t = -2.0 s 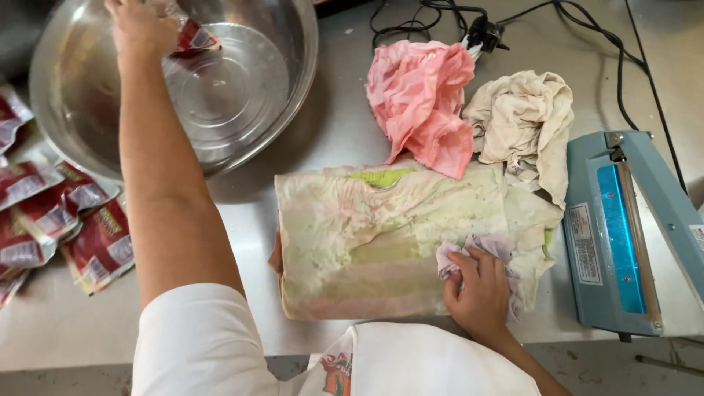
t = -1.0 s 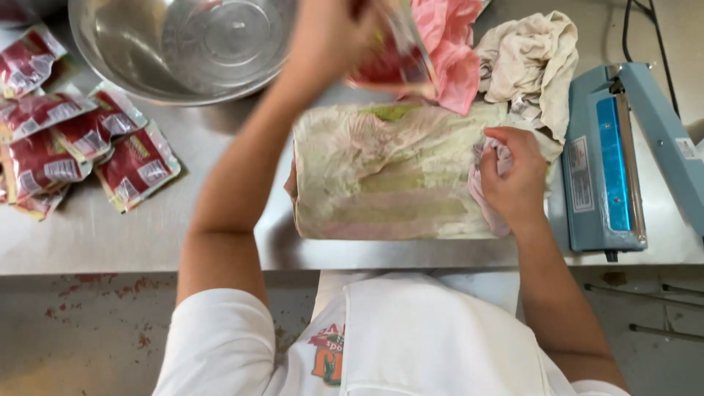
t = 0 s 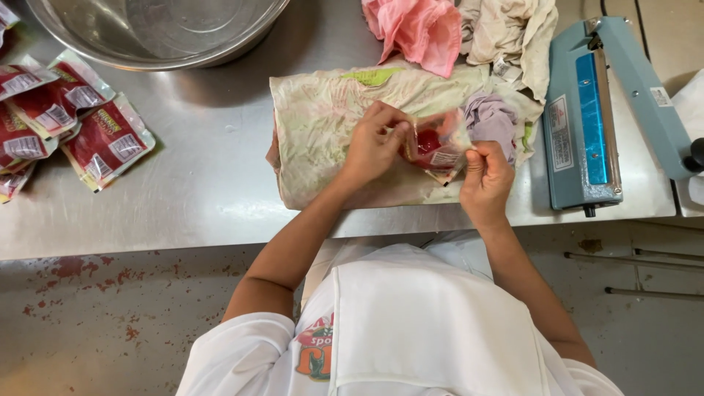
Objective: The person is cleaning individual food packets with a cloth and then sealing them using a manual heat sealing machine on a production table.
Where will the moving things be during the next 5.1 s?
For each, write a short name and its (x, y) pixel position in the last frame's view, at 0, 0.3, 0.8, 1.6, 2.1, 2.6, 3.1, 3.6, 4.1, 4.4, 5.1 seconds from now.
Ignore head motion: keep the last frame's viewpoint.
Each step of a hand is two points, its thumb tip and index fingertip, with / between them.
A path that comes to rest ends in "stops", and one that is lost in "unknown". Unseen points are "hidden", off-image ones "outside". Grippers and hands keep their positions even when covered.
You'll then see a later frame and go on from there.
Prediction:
red chicken food packet: (437, 145) (434, 145) (431, 150) (425, 139) (437, 156) (403, 146) (429, 154) (424, 145) (464, 129) (542, 179) (570, 115)
lilac wiping cloth: (491, 121) (491, 121) (491, 121) (524, 149) (398, 154) (418, 164) (469, 161) (500, 97) stops
left hand: (405, 124)/(408, 122) (392, 122)/(398, 127) (390, 134)/(394, 133) (389, 118)/(390, 128) (398, 137)/(393, 138) (403, 137)/(403, 145) (405, 139)/(404, 145) (394, 135)/(393, 140) (417, 137)/(444, 128) (510, 179)/(516, 178) (582, 112)/(526, 108)
right hand: (474, 148)/(469, 156) (490, 146)/(484, 155) (483, 139)/(478, 147) (540, 122)/(574, 96) (394, 162)/(383, 124) (436, 157)/(416, 141) (491, 158)/(470, 142) (446, 144)/(442, 104) (488, 128)/(496, 127) (581, 176)/(585, 179) (625, 106)/(624, 114)

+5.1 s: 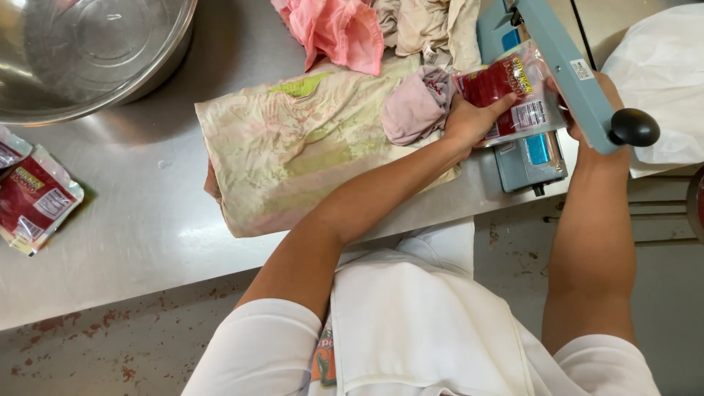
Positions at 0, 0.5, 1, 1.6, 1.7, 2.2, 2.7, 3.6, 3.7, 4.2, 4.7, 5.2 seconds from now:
red chicken food packet: (508, 97) (510, 89) (501, 85) (504, 87) (501, 91) (502, 91) (502, 91) (502, 96) (505, 83) (347, 162) (350, 146) (330, 139)
lilac wiping cloth: (418, 106) (418, 106) (418, 106) (418, 106) (418, 106) (418, 106) (418, 106) (418, 106) (418, 106) (411, 116) (322, 157) (343, 157)
blue heat sealer lever arm: (567, 68) (567, 68) (551, 74) (558, 64) (558, 66) (561, 68) (561, 66) (559, 74) (566, 66) (538, 72) stops
left hand: (515, 95)/(467, 95) (512, 89)/(462, 91) (516, 85)/(475, 75) (498, 82)/(483, 77) (497, 84)/(482, 77) (497, 89)/(483, 78) (498, 88)/(482, 77) (496, 92)/(482, 79) (498, 91)/(482, 74) (338, 143)/(316, 101) (302, 170)/(295, 171) (296, 169)/(292, 172)
right hand: (560, 81)/(561, 88) (648, 15)/(634, 21) (584, 128)/(590, 101) (585, 132)/(583, 113) (585, 133)/(582, 115) (586, 133)/(579, 121) (588, 128)/(585, 108) (590, 132)/(580, 122) (601, 124)/(591, 113) (433, 115)/(437, 85) (326, 162)/(328, 129) (328, 199)/(323, 181)

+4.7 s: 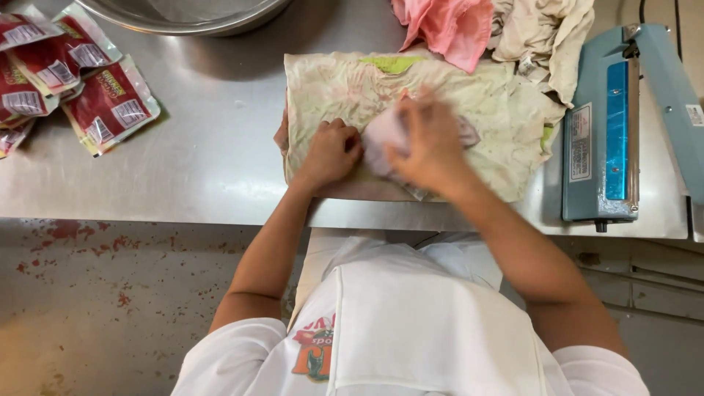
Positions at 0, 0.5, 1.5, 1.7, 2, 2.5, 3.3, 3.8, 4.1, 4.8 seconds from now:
red chicken food packet: (416, 137) (399, 126) (404, 130) (408, 142) stops
lilac wiping cloth: (401, 137) (416, 147) (414, 141) (427, 175) (451, 154) (487, 170) (492, 163) (476, 176) (468, 170) (481, 161)
left hand: (362, 148)/(355, 147) (357, 145)/(352, 148) (359, 151)/(352, 151) (359, 152)/(352, 153) (371, 152)/(368, 140) (420, 187)/(420, 180) (424, 183)/(417, 183) (424, 172)/(416, 178) (412, 202)/(410, 195) (412, 196)/(411, 197)
right hand: (396, 145)/(409, 114) (381, 183)/(382, 163) (383, 166)/(389, 150) (408, 191)/(422, 182) (438, 170)/(449, 159) (458, 181)/(463, 162) (484, 178)/(494, 157) (445, 189)/(434, 178) (449, 191)/(436, 187) (462, 163)/(453, 141)

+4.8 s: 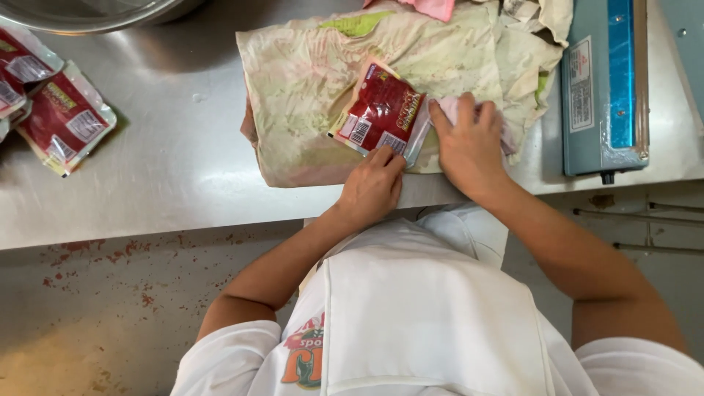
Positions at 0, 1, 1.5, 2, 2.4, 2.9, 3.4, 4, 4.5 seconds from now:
red chicken food packet: (385, 112) (387, 97) (3, 102) outside stops
left hand: (398, 171)/(397, 172) (407, 127)/(404, 123) outside (191, 64)/(205, 55) (408, 155)/(410, 88) (412, 160)/(409, 89) stops
right hand: (448, 128)/(435, 105) (478, 128)/(473, 103) (480, 130)/(470, 106) (478, 129)/(468, 103) stops

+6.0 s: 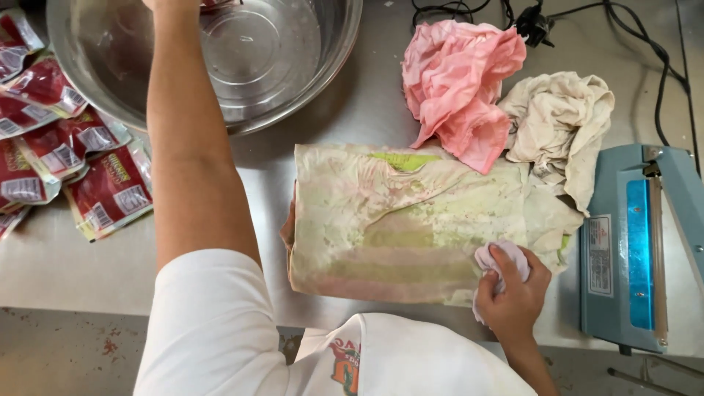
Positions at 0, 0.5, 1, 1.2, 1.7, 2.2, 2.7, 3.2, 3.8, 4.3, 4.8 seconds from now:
red chicken food packet: hidden hidden hidden (434, 200) (431, 255) (432, 258) (427, 261) (411, 268) (391, 278) (419, 276) (420, 271)
lilac wiping cloth: (499, 268) (496, 264) (516, 338) (516, 338) (516, 338) (516, 338) (499, 337) (372, 322) (417, 287) (490, 282) (482, 266)
right hand: (496, 269)/(493, 251) (492, 271)/(490, 252) (477, 235)/(479, 208) (447, 203)/(455, 184) (458, 249)/(462, 251) (474, 263)/(478, 270) (491, 294)/(498, 263) (378, 312)/(369, 229) (435, 285)/(439, 260) (484, 279)/(494, 200) (483, 268)/(481, 248)

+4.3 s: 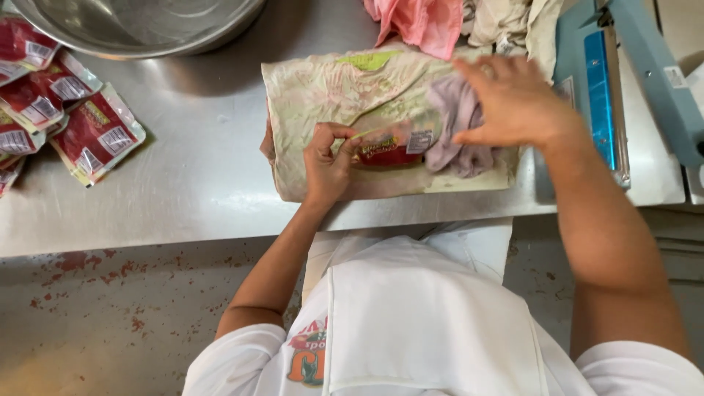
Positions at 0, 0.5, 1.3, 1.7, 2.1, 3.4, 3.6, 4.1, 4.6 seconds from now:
red chicken food packet: (394, 144) (394, 138) (370, 160) (384, 160) (412, 146) (575, 106) (580, 103) (568, 102) (570, 101)
lilac wiping cloth: (458, 126) (455, 129) (355, 142) (393, 149) (471, 105) stops
blue heat sealer lever arm: (658, 75) (658, 75) (658, 75) (658, 75) (658, 75) (658, 75) (658, 75) (622, 93) (623, 93)
left hand: (358, 133)/(356, 137) (355, 128)/(354, 131) (359, 141)/(353, 166) (376, 140)/(374, 148) (377, 137)/(378, 139) (560, 113)/(547, 94) stops
right hand: (458, 141)/(459, 62) (459, 139)/(456, 124) (367, 166)/(350, 114) (396, 159)/(412, 132) (456, 134)/(452, 74) (661, 104)/(654, 104) outside (659, 152)/(666, 133) (656, 155)/(661, 136)

